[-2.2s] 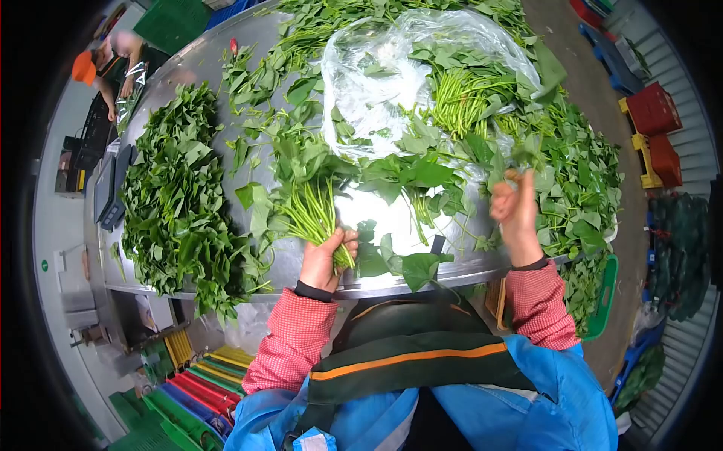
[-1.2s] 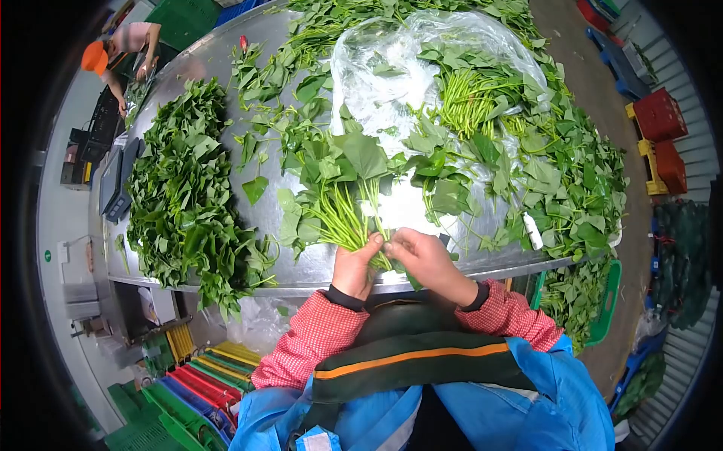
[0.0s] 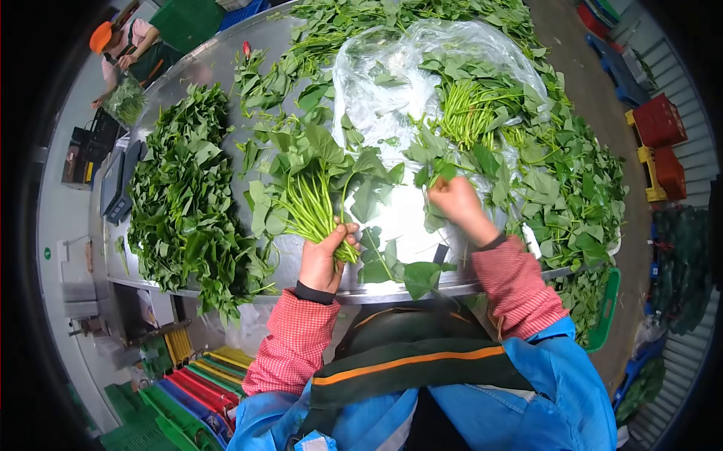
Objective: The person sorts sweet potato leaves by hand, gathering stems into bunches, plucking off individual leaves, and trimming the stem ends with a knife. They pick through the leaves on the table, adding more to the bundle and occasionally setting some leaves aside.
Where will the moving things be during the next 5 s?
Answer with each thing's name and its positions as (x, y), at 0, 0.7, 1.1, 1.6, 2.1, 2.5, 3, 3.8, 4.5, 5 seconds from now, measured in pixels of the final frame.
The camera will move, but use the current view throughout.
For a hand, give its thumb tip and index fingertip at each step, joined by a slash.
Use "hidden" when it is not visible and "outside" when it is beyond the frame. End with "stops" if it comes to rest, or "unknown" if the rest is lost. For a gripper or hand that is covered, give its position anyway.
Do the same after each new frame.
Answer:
bunch of sweet potato leaves: (310, 194) (345, 171) (344, 184) (342, 195) (401, 195) (336, 186) (204, 109) (155, 133) (215, 108) hidden
leafy sweet potato sprig: (432, 178) (406, 169) (385, 181) hidden hidden hidden hidden hidden hidden hidden
left hand: (341, 227)/(339, 221) (392, 221)/(383, 205) (382, 223)/(376, 207) (382, 230)/(379, 222) (382, 265)/(388, 251) (293, 242)/(293, 257) (218, 265)/(224, 278) (153, 154)/(160, 145) (154, 185)/(155, 195) (179, 189)/(188, 180)
right hand: (429, 190)/(436, 192) (409, 184)/(412, 190) (395, 223)/(398, 223) (400, 244)/(402, 235) (377, 303)/(317, 262) (334, 213)/(283, 187) (208, 92)/(195, 70) (164, 116)/(145, 112) (210, 91)/(210, 84) (317, 105)/(323, 82)

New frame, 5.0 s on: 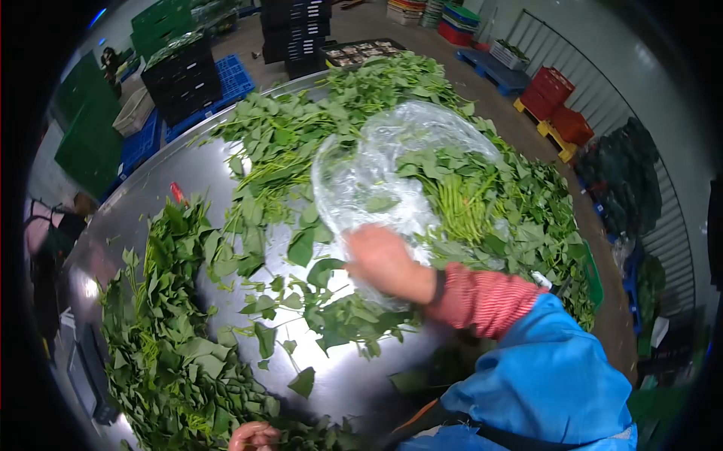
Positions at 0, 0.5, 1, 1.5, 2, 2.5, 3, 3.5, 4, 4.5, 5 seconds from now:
large bunch of sweet potato leaves: (465, 197) (473, 179) (504, 180) (513, 180) (521, 185) (531, 166) (589, 140) (558, 217) (521, 291) (519, 304) (534, 305)
white-handled knife: (535, 275) (535, 275) (535, 275) (535, 275) (535, 275) hidden hidden hidden hidden (555, 270) (537, 276)
left hand: (267, 444)/(262, 426) (489, 347)/(486, 335) (520, 222)/(502, 213) (522, 191)/(512, 200) (520, 217)/(511, 214) (529, 227)/(523, 224) (526, 232)/(521, 214) (562, 243)/(579, 229) (525, 286)/(516, 270) (524, 306)/(519, 292) (538, 309)/(535, 299)
right hand: (350, 267)/(348, 237) (454, 223)/(471, 185) (528, 198)/(515, 185) (528, 213)/(528, 191) (536, 205)/(531, 198) (555, 194)/(552, 180) (595, 175)/(588, 170) (581, 251)/(570, 251) (548, 276)/(552, 267) (574, 282)/(565, 274) (550, 280)/(554, 280)

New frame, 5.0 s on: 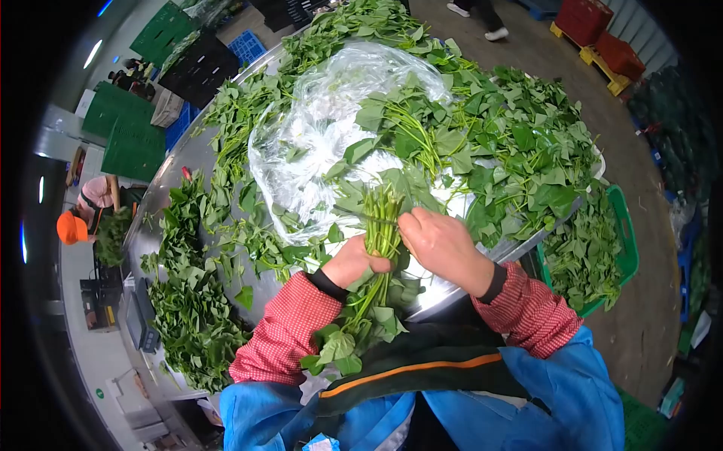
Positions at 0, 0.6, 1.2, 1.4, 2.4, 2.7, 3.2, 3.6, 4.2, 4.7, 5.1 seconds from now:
large bunch of sweet potato leaves: (375, 259) (375, 263) (364, 269) (362, 271) (358, 274) (348, 239) (357, 235) (356, 213) (304, 227) (296, 244) (293, 248)
white-handled knife: (395, 223) (421, 207) (379, 185) (377, 180) (443, 201) (439, 206) (430, 220) stops
yellowed leaf: hidden hidden hidden hidden hidden hidden (347, 192) (340, 191) (352, 216) (362, 237) (350, 251)
left hand: (391, 265)/(394, 252) (386, 257)/(391, 241) (387, 247)/(386, 220) (385, 256)/(384, 225) (375, 260)/(374, 240) (336, 195)/(338, 184) (349, 218)/(333, 197) (388, 273)/(333, 228) (293, 262)/(268, 220) (297, 283)/(260, 241) (281, 291)/(248, 251)
right hand: (410, 231)/(415, 231) (430, 218)/(434, 218) (378, 223)/(382, 219) (380, 222)/(384, 218) (445, 213)/(451, 205) (408, 225)/(426, 164) (373, 253)/(366, 220) (365, 249)/(358, 223) (377, 285)/(381, 266) (334, 245)/(339, 226) (324, 275)/(312, 251)

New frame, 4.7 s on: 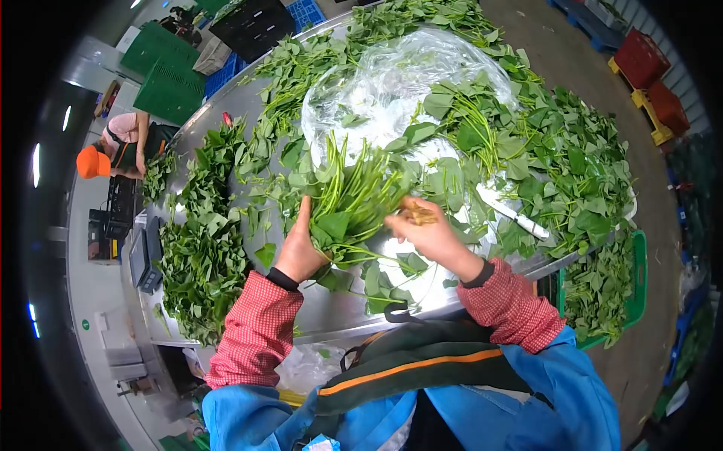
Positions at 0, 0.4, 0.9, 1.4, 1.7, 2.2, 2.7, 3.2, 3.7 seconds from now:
large bunch of sweet potato leaves: (345, 209) (343, 212) (343, 224) (338, 234) (343, 237) (341, 234) (340, 236) (319, 231) (333, 227)
yellowed leaf: (420, 216) (411, 228) (450, 204) (481, 183) (527, 158) (517, 160) (503, 172) (460, 201) (416, 207)
left hand: (337, 250)/(306, 198) (317, 254)/(294, 205) (324, 253)/(305, 204) (318, 267)/(306, 237) (330, 267)/(314, 234) (331, 270)/(310, 229) (327, 269)/(309, 229) (318, 278)/(320, 261) (328, 268)/(332, 253)
right hand: (392, 218)/(397, 201) (379, 246)/(370, 218) (396, 213)/(404, 202) (458, 185)/(454, 173) (484, 149)/(477, 151) (484, 157)/(488, 153) (461, 170)/(453, 177) (432, 208)/(428, 210) (386, 212)/(387, 213)

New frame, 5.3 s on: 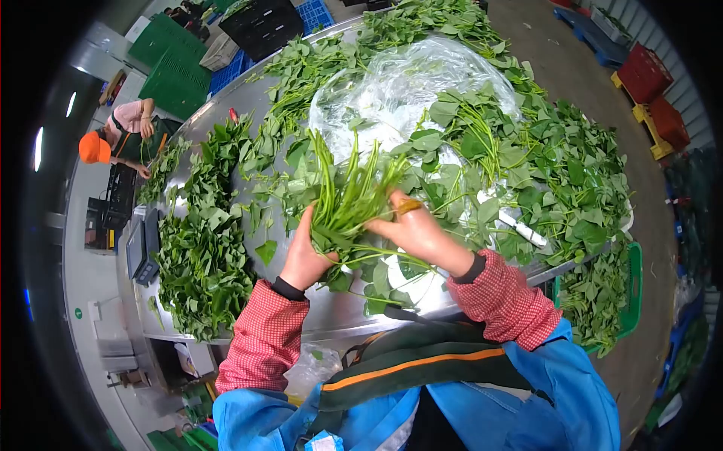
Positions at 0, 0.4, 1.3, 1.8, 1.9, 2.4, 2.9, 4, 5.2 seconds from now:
large bunch of sweet potato leaves: (345, 209) (316, 205) (350, 236) (369, 241) (364, 243) (375, 252) (374, 255) (367, 249) (322, 233)
yellowed leaf: (408, 206) (540, 204) stops
left hand: (340, 253)/(315, 204) (307, 247)/(282, 200) (306, 257)/(314, 213) (323, 259)/(339, 216) (315, 260)/(330, 220) (326, 259)/(347, 226) (323, 258)/(343, 225) (326, 264)/(335, 223) (322, 261)/(327, 241)
right hand: (370, 229)/(381, 200) (440, 236)/(446, 218) (459, 180)/(465, 186) (442, 193)/(445, 191) (472, 178)/(476, 172) (423, 197)/(422, 194) (418, 207)/(419, 195) (446, 184)/(451, 179) (422, 207)/(422, 196)

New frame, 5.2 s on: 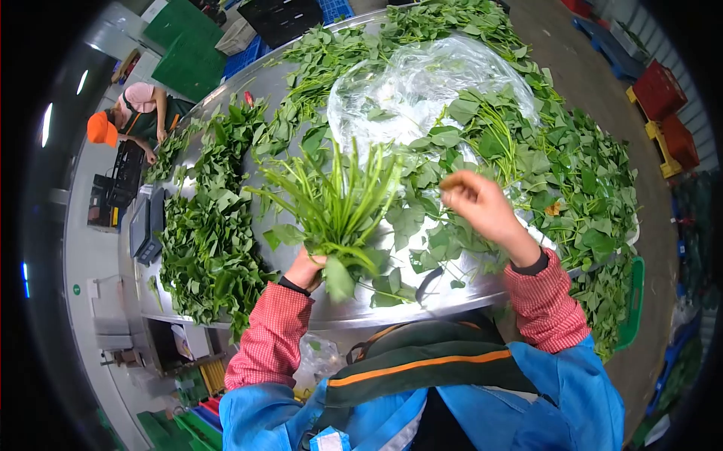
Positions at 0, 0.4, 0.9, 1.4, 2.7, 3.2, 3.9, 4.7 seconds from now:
large bunch of sweet potato leaves: (337, 220) (337, 223) (342, 209) (343, 233) (418, 241) (361, 223) (373, 229) (370, 242)
left hand: (334, 249)/(340, 229) (329, 255)/(338, 239) (343, 243)/(332, 214) (332, 261)/(342, 244) (390, 291)/(393, 253) (332, 239)/(370, 245) (379, 284)/(389, 265) (382, 280)/(393, 268)
right hand: (443, 200)/(443, 190) (418, 236)/(418, 201) (389, 240)/(380, 244) (441, 238)/(436, 201) (402, 199)/(404, 171) (361, 276)/(350, 273) (396, 261)/(395, 269) (383, 287)/(398, 274)

